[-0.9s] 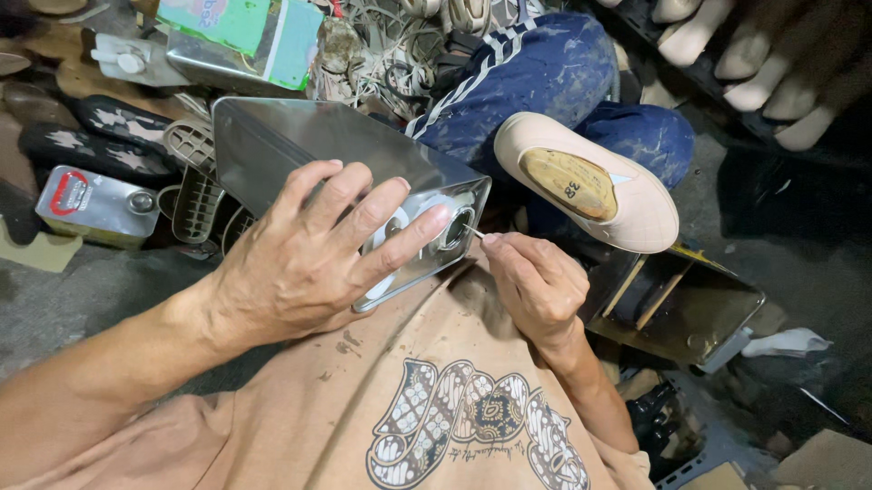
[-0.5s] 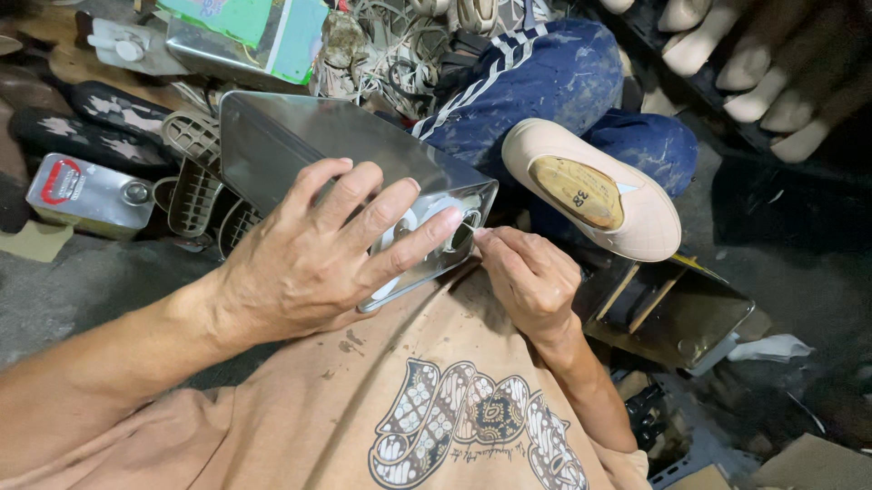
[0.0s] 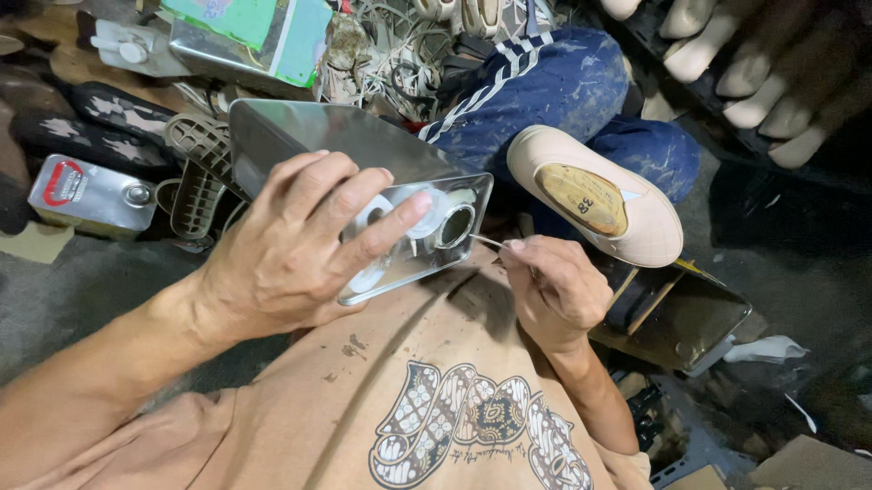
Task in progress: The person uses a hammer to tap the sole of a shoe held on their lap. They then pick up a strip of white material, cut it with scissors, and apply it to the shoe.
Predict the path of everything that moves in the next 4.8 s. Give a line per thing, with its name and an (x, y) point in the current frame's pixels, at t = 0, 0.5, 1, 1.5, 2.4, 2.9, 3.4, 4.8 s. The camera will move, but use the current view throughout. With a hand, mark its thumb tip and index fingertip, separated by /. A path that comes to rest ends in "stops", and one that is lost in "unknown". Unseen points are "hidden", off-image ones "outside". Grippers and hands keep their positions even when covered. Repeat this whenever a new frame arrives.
metal glue can with blue label: (357, 191) (268, 56) outside outside outside outside outside hidden
pale pink shoe on wooden last: (597, 195) (597, 195) (597, 195) (597, 195) (597, 195) (575, 274) (473, 430) (439, 449)
small thin white strip: (488, 241) (564, 250) (665, 251) (675, 259) (693, 334) (702, 372) (619, 446) (583, 441)
left hand: (398, 281)/(420, 206) (290, 146)/(132, 13) outside outside (545, 257)/(589, 156) (631, 310)/(593, 256) (527, 481)/(509, 392) (510, 488)/(498, 388)
right hand: (510, 251)/(520, 256) (587, 262)/(612, 249) (688, 268)/(706, 264) (694, 273)/(709, 272) unknown

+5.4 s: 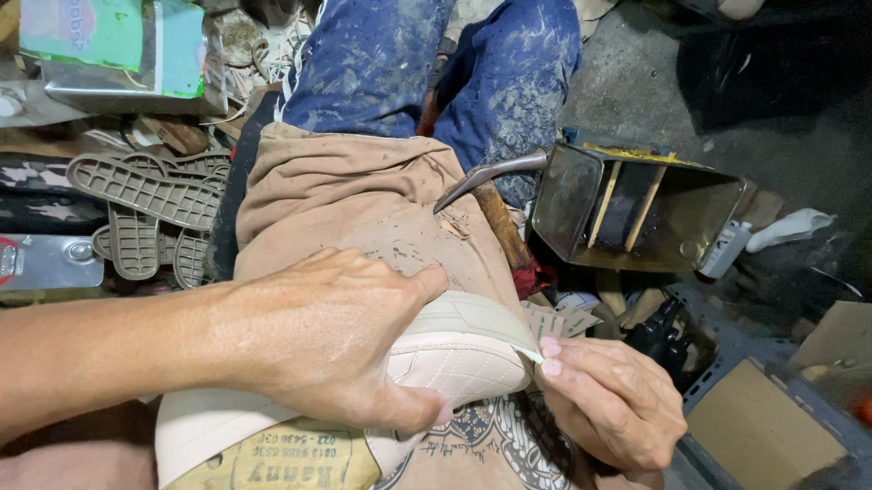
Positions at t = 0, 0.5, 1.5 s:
small thin white strip: (530, 354) (520, 352) (554, 368)
right hand: (535, 367)/(552, 369) (530, 368)/(545, 369) (557, 386)/(580, 387)

